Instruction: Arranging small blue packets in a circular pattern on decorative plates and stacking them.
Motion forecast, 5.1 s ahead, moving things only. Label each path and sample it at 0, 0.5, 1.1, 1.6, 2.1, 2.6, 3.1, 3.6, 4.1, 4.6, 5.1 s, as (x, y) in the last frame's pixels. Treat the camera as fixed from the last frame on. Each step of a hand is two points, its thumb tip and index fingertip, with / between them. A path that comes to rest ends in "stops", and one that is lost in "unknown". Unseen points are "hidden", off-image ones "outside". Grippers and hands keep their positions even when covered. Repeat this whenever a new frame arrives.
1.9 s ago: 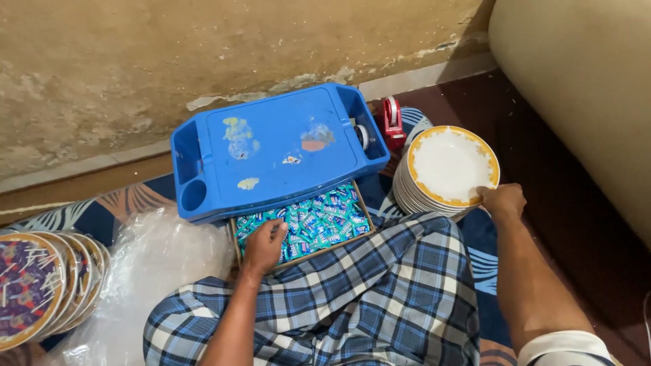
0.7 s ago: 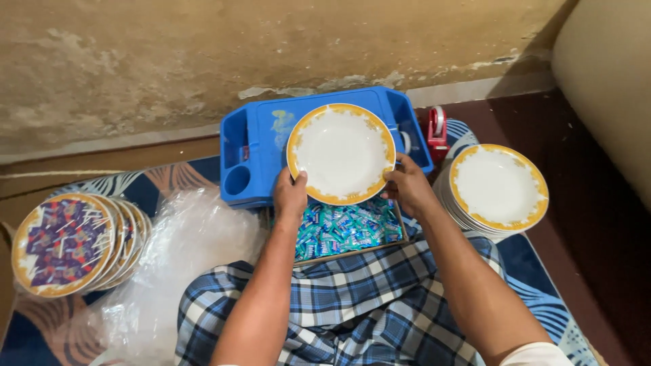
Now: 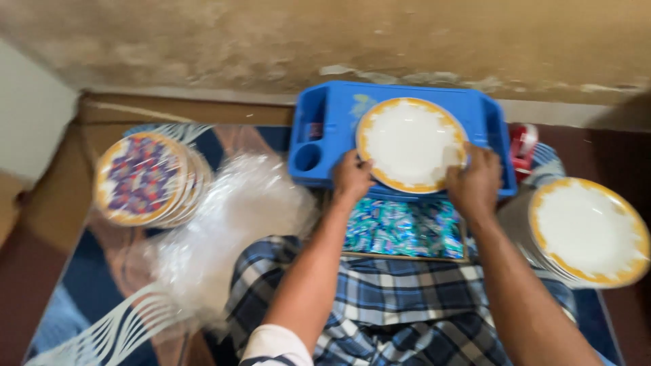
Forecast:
white plate with yellow rim: (412, 144) (412, 142) (412, 142) (412, 142) (412, 142) (412, 142) (412, 142) (411, 143) (542, 146) (417, 240) (408, 208)
clear plastic bag: (234, 224) (234, 224) (239, 213) (299, 110) (386, 92) (405, 97) (399, 132) (393, 131) (391, 124) (400, 129) (404, 128)
left hand: (370, 162)/(361, 153) (276, 191)/(267, 186) (234, 217)/(236, 212) (275, 132)/(275, 121) (332, 139)/(302, 126) (346, 179)/(326, 164) (354, 163)/(353, 160) (350, 147)/(349, 162) (345, 142)/(348, 154) (358, 150)/(353, 162) (355, 159)/(351, 160)
right hand: (451, 168)/(464, 146) (359, 178)/(354, 173) (355, 174)/(351, 168) (363, 186)/(346, 138) (437, 135)/(428, 128) (445, 128)/(444, 119) (453, 129)/(467, 116) (443, 169)/(446, 171) (596, 173)/(594, 162) (455, 203)/(452, 181) (458, 189)/(459, 164)

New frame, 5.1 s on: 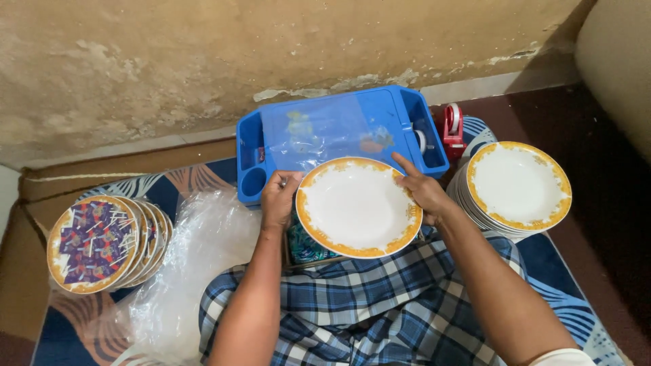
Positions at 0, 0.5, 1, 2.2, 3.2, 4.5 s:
white plate with yellow rim: (359, 207) (348, 188) (344, 161) (342, 155) (344, 160) (344, 160)
clear plastic bag: (323, 137) (330, 110) stops
left hand: (301, 174)/(298, 175) (295, 177)/(278, 172) (298, 173)/(286, 158) (294, 165)/(286, 149) (314, 210)/(314, 222) (327, 180)/(326, 177)
right hand: (402, 179)/(399, 155) (398, 168)/(397, 154) (395, 149)/(394, 127) (391, 156)/(394, 135) (404, 205)/(400, 204) (373, 179)/(372, 172)

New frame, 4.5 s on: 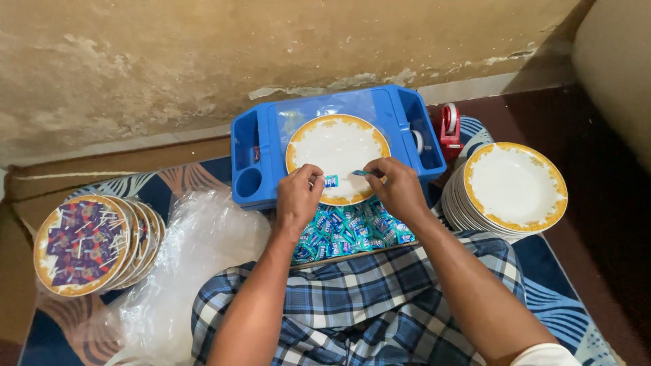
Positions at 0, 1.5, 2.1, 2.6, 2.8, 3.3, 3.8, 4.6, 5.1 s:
small blue candy packet: (331, 181) (321, 167) stops
small blue candy packet: hidden (304, 223) (341, 170) stops
small blue candy packet: hidden (376, 219) (354, 159) stops
small blue candy packet: hidden (362, 263) (362, 263) (366, 244) (367, 235) (371, 216) (376, 193) (346, 181) (346, 181)
small blue candy packet: hidden hidden hidden hidden hidden hidden (305, 214) (324, 179) (324, 179)
left hand: (322, 179)/(321, 176) (303, 222)/(302, 220) (332, 187)/(324, 184) (314, 231)/(306, 232) (312, 248)/(310, 234) (298, 242)/(307, 234) (294, 214)/(295, 206) (307, 217)/(300, 215) (315, 237)/(307, 225)
right hand: (368, 178)/(367, 171) (378, 221)/(379, 217) (369, 196)/(369, 195) (369, 270)/(373, 270) (368, 275)/(369, 271) (379, 221)/(380, 205) (383, 198)/(385, 188) (387, 215)/(386, 211) (376, 225)/(370, 217)

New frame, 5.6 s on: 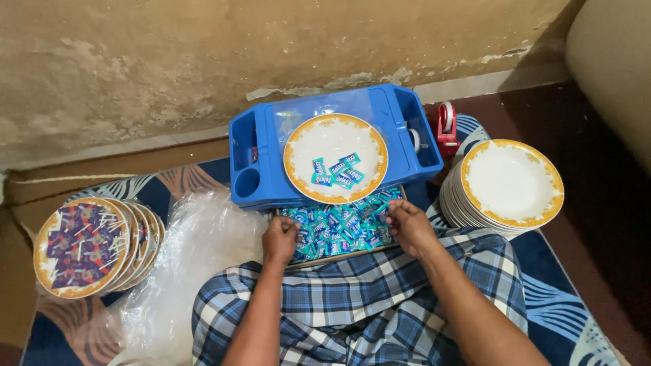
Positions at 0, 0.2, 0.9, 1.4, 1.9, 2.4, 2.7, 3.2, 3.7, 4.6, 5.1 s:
small blue candy packet: (386, 217) (387, 215) (355, 170) (355, 170) (355, 170) (355, 170) hidden hidden hidden hidden hidden
small blue candy packet: hidden hidden hidden hidden hidden (305, 225) (318, 192) (327, 179) (327, 179) (327, 179) hidden
small blue candy packet: hidden hidden hidden hidden hidden (381, 210) (369, 185) (361, 167) (361, 167) (361, 167) hidden
small blue candy packet: hidden hidden hidden hidden hidden hidden hidden hidden hidden (310, 220) (319, 161)
small blue candy packet: hidden hidden hidden hidden hidden hidden hidden hidden hidden (383, 196) (356, 162)
left hand: (298, 226)/(293, 223) (301, 225)/(297, 217) (328, 191)/(325, 185) (323, 241)/(322, 235) (312, 225)/(310, 225) (307, 224)/(306, 227) (317, 198)/(314, 197) (328, 198)/(318, 208) (321, 250)/(320, 239) (313, 225)/(310, 221) (318, 170)/(312, 160)
right hand: (390, 207)/(386, 203) (393, 207)/(391, 203) (375, 187)/(371, 177) (374, 237)/(369, 226) (363, 237)/(365, 227) (383, 211)/(386, 204) (373, 191)/(373, 185) (376, 191)/(379, 189) (375, 245)/(373, 238) (387, 195)/(386, 193) (359, 167)/(359, 162)

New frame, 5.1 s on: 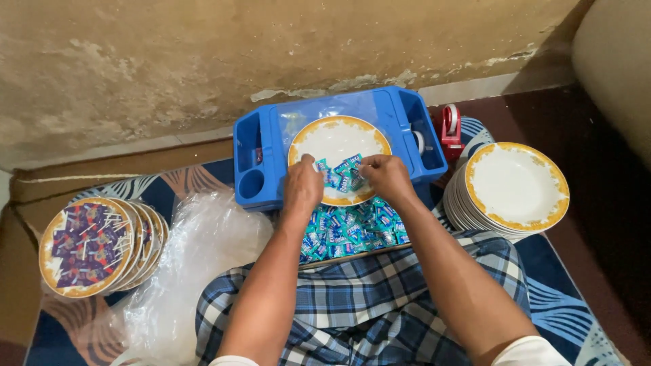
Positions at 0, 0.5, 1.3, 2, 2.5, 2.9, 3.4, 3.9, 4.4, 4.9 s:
small blue candy packet: hidden hidden (307, 222) (324, 186) (325, 183) hidden hidden hidden hidden hidden
small blue candy packet: hidden hidden (388, 211) (372, 182) (356, 179) hidden hidden hidden hidden hidden
small blue candy packet: hidden hidden hidden hidden hidden hidden (309, 230) (316, 196) (323, 183) hidden
small blue candy packet: hidden hidden hidden hidden hidden hidden (385, 216) (373, 187) hidden hidden
left hand: (320, 174)/(313, 164) (305, 235)/(298, 226) (309, 228)/(304, 223) (328, 191)/(321, 184) (289, 193)/(288, 200) (321, 250)/(318, 241) (312, 232)/(309, 232) (318, 200)/(315, 198) (315, 213)/(312, 217) (319, 239)/(317, 233)
right hand: (360, 171)/(360, 167) (394, 228)/(391, 219) (395, 208)/(392, 206) (378, 180)/(379, 181) (392, 196)/(390, 206) (382, 240)/(382, 229) (389, 220)/(388, 215) (376, 195)/(379, 187) (400, 199)/(401, 198) (375, 229)/(372, 223)

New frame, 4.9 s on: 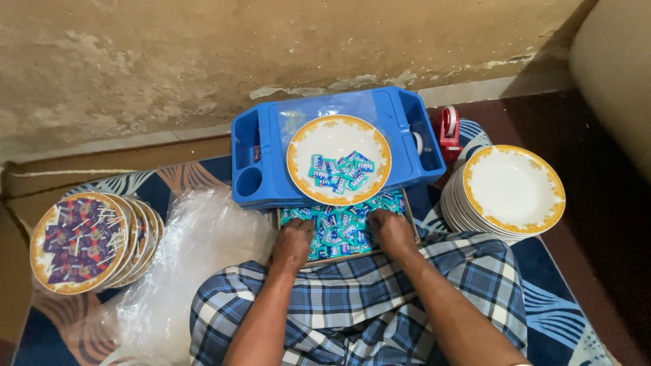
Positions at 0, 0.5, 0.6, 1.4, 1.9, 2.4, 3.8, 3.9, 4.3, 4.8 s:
small blue candy packet: hidden (300, 224) (299, 224) (298, 224) (299, 219) (325, 173) hidden hidden hidden hidden
small blue candy packet: hidden hidden hidden hidden (388, 213) (357, 176) hidden hidden hidden hidden
small blue candy packet: hidden hidden hidden hidden hidden hidden (393, 202) (388, 191) (350, 167) hidden
left hand: (316, 234)/(314, 227) (296, 221)/(297, 216) (295, 221)/(296, 216) (294, 222)/(294, 219) (292, 219)/(292, 216) (325, 179)/(323, 171) (305, 229)/(314, 223) (306, 214)/(315, 211) (318, 173)/(321, 170) (312, 175)/(312, 162)
right hand: (372, 224)/(369, 219) (371, 230)/(370, 219) (370, 235)/(366, 211) (375, 224)/(374, 206) (394, 212)/(390, 211) (367, 177)/(365, 169) (396, 205)/(397, 201) (393, 197)/(395, 190) (356, 177)/(354, 162) (326, 204)/(327, 181)

